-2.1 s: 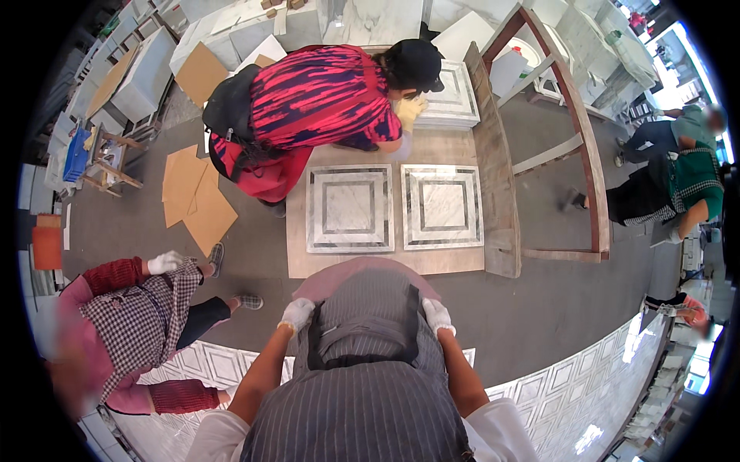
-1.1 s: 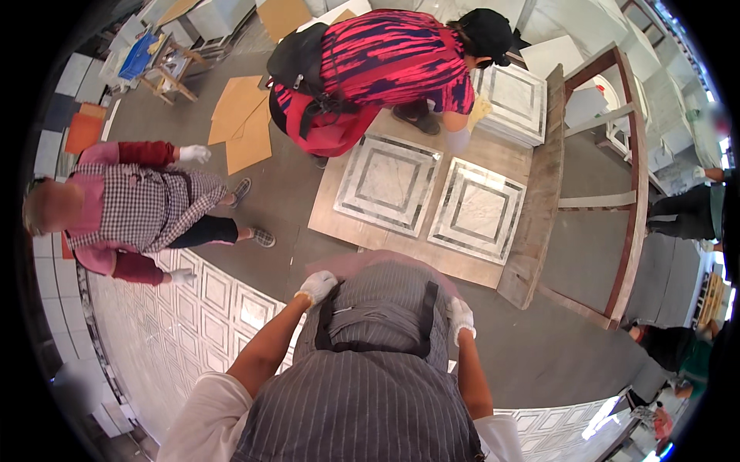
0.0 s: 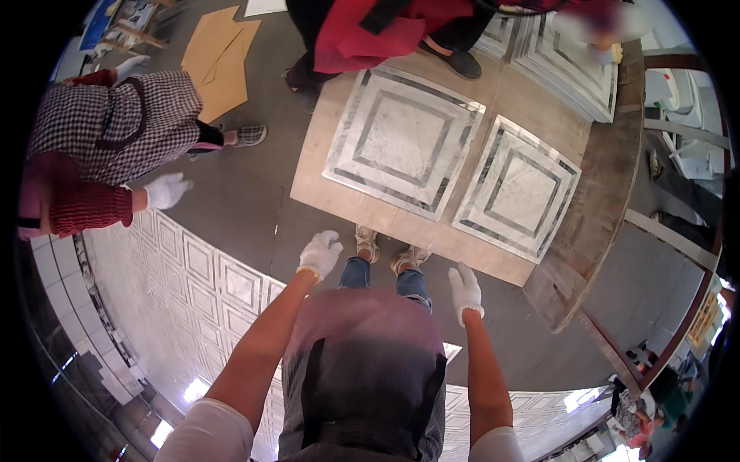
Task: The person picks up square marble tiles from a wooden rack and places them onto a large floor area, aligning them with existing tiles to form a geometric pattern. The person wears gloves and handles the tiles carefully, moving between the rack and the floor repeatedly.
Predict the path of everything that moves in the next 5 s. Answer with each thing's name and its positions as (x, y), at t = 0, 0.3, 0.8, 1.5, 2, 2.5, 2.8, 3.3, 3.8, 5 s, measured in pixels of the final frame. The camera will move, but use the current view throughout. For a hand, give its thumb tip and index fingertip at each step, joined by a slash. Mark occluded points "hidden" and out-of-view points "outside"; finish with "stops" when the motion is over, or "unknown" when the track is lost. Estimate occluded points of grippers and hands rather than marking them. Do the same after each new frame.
square marble tile with gray borders: (401, 139) (401, 139) (404, 138) (401, 141) (409, 148) (414, 179) (418, 222) (443, 209) (448, 210) (432, 204)
white separator sheet: hidden hidden hidden hidden hidden hidden hidden hidden (497, 275) (638, 331)
left hand: (339, 246)/(334, 236) (336, 204)/(329, 191) (336, 173)/(323, 157) (335, 160)/(321, 166) (333, 171)/(327, 186) (326, 204)/(324, 219) (323, 234)/(316, 247) (356, 215)/(341, 191) (414, 249)/(406, 209) (392, 205)/(393, 202)
right hand: (456, 272)/(464, 264) (439, 239)/(449, 231) (426, 220)/(442, 217) (427, 218)/(440, 221) (452, 202)/(463, 202) (474, 239)/(471, 242) (475, 280)/(464, 283) (504, 253)/(493, 244) (517, 256)/(486, 254) (585, 388)/(598, 381)

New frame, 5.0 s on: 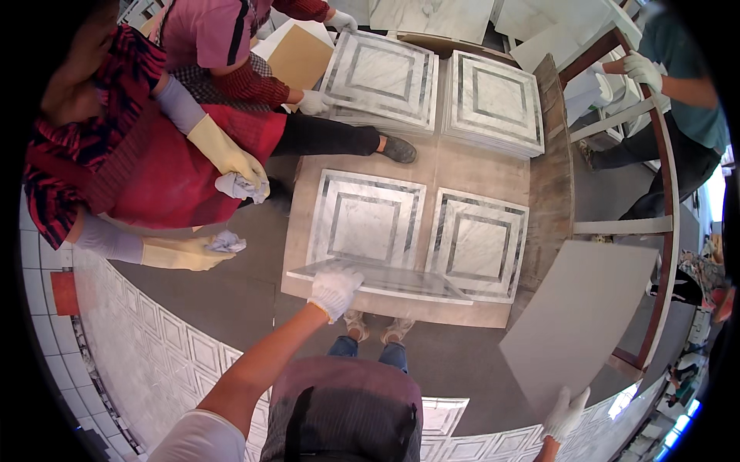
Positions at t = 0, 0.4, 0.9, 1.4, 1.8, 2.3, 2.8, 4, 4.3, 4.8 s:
square marble tile with gray borders: (379, 278) (381, 280) (382, 283) (381, 282) (382, 282) (379, 281) (381, 283) (379, 296) (379, 302) (406, 320)
white separator sheet: (578, 323) (614, 248) (680, 230) (674, 214) (676, 206) hidden hidden hidden hidden hidden
left hand: (354, 285)/(355, 283) (356, 286)/(355, 282) (358, 289)/(356, 285) (354, 286)/(356, 281) (354, 283)/(355, 281) (352, 287)/(355, 279) (351, 291)/(352, 285) (316, 288)/(324, 293) (316, 295)/(324, 301) (341, 323)/(351, 321)
right hand: (567, 388)/(581, 379) (622, 345)/(631, 336) (676, 313)/(669, 309) (669, 290)/(662, 287) (671, 275)/(665, 271) (628, 285)/(620, 277) (466, 289)/(452, 282) (452, 309)/(438, 308) (443, 318)/(433, 317) (473, 329)/(462, 328)

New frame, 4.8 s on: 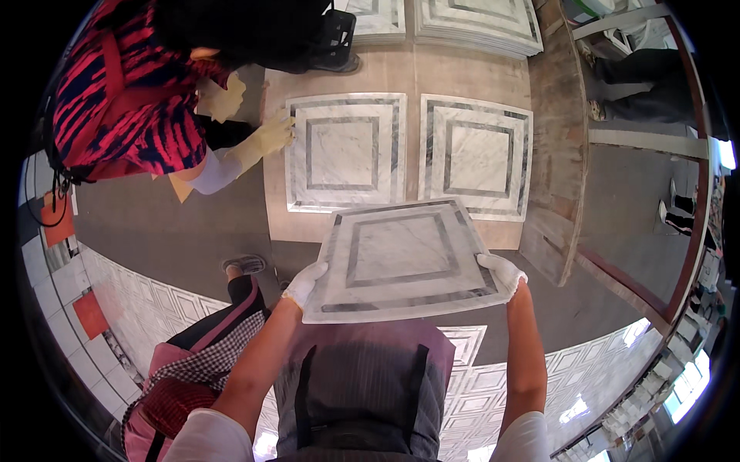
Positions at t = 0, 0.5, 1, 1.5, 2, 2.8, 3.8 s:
square marble tile with gray borders: (399, 252) (398, 322) (387, 354) (361, 327) (360, 325) (373, 349) (486, 390)
left hand: (326, 266)/(338, 262) (316, 316)/(329, 312) (277, 328)/(295, 329) (249, 301)/(264, 303) (252, 273)/(269, 281) (284, 279)/(294, 280) (454, 343)/(458, 335)
right hand: (480, 257)/(467, 256) (487, 345)/(470, 340) (478, 377)/(471, 355) (454, 337)/(442, 334) (448, 348)/(433, 339) (436, 395)/(427, 386) (510, 429)/(504, 415)

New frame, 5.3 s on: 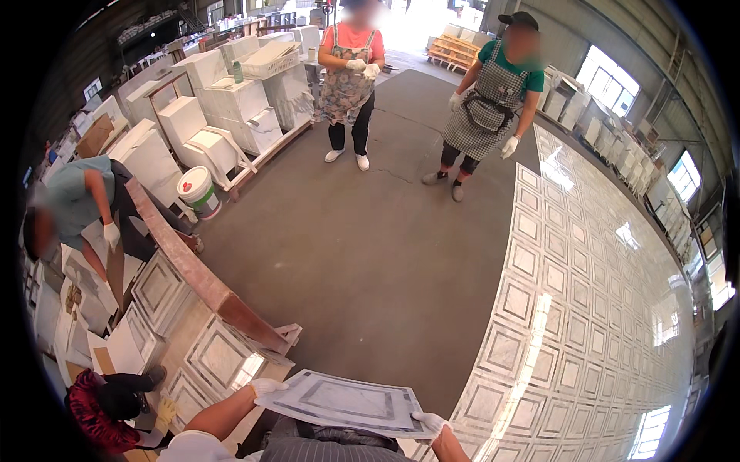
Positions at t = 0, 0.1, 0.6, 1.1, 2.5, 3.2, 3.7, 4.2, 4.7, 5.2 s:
square marble tile with gray borders: (347, 401) (361, 391) (407, 340) (420, 309) (504, 196) (508, 139) (505, 109) (515, 98) (526, 93) (536, 99)
left hand: (287, 387)/(292, 391) (298, 378)/(304, 383) (357, 329)/(361, 336) (374, 303)/(377, 305) (468, 176)/(468, 183) (476, 126)/(477, 131) (479, 97)/(480, 101) (494, 85)/(494, 89) (509, 79)/(507, 83) (529, 89)/(527, 91)
right hand: (413, 411)/(404, 412) (428, 400)/(419, 402) (466, 340)/(459, 346) (480, 292)/(474, 300) (544, 218)/(536, 222) (537, 150)/(533, 153) (530, 119)/(526, 122) (535, 108)/(532, 110) (539, 99)/(536, 103) (542, 103)/(540, 106)

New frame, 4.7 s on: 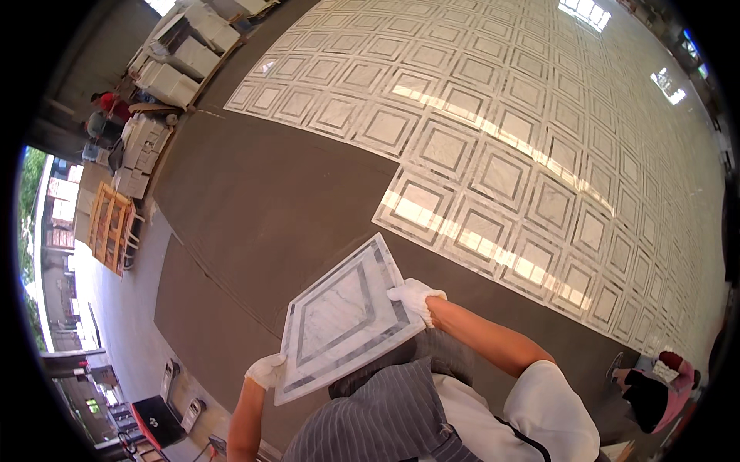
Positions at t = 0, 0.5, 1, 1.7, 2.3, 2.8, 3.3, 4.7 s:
square marble tile with gray borders: (336, 314) (311, 232) (325, 207) (333, 184) (351, 176) (356, 178) (359, 183) (360, 185)
left hand: (283, 356)/(297, 355) (258, 231)/(265, 238) (276, 196)/(275, 206) (297, 172)/(296, 178) (322, 167)/(320, 172) (328, 168)/(326, 172) (331, 174)/(326, 179) (327, 176)/(325, 180)
right hand: (391, 297)/(395, 298) (363, 246)/(363, 248) (374, 232)/(373, 237) (364, 204)/(367, 213) (373, 194)/(376, 201) (378, 195)/(383, 204) (377, 201)/(385, 210) (362, 212)/(361, 221)

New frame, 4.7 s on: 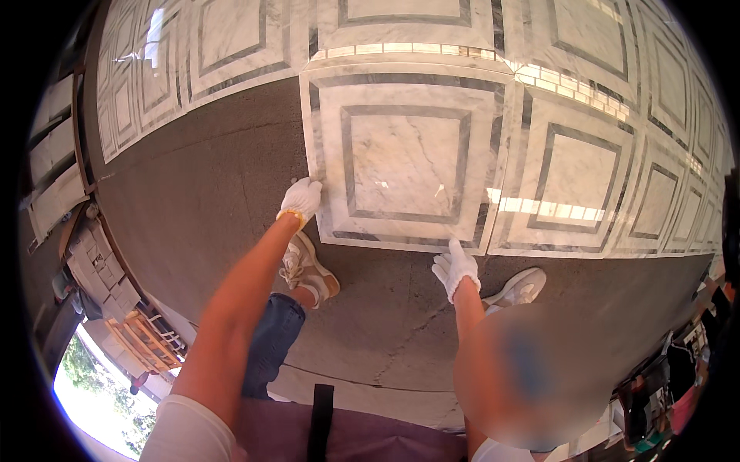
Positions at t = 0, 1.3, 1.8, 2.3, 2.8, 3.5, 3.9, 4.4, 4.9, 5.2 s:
left hand: (315, 185)/(313, 187) (329, 136)/(315, 146) (332, 137)/(320, 138) (329, 133)/(311, 141) (328, 132)/(310, 138) (325, 138)/(305, 146) (319, 137)/(305, 147) (325, 213)/(320, 222) (354, 236)/(362, 240) (359, 230)/(373, 234)
right hand: (453, 238)/(451, 247) (466, 226)/(456, 247) (465, 228)/(454, 239) (464, 231)/(453, 235) (462, 236)/(449, 243) (462, 236)/(450, 241) (460, 235)/(450, 246) (463, 234)/(449, 246) stops

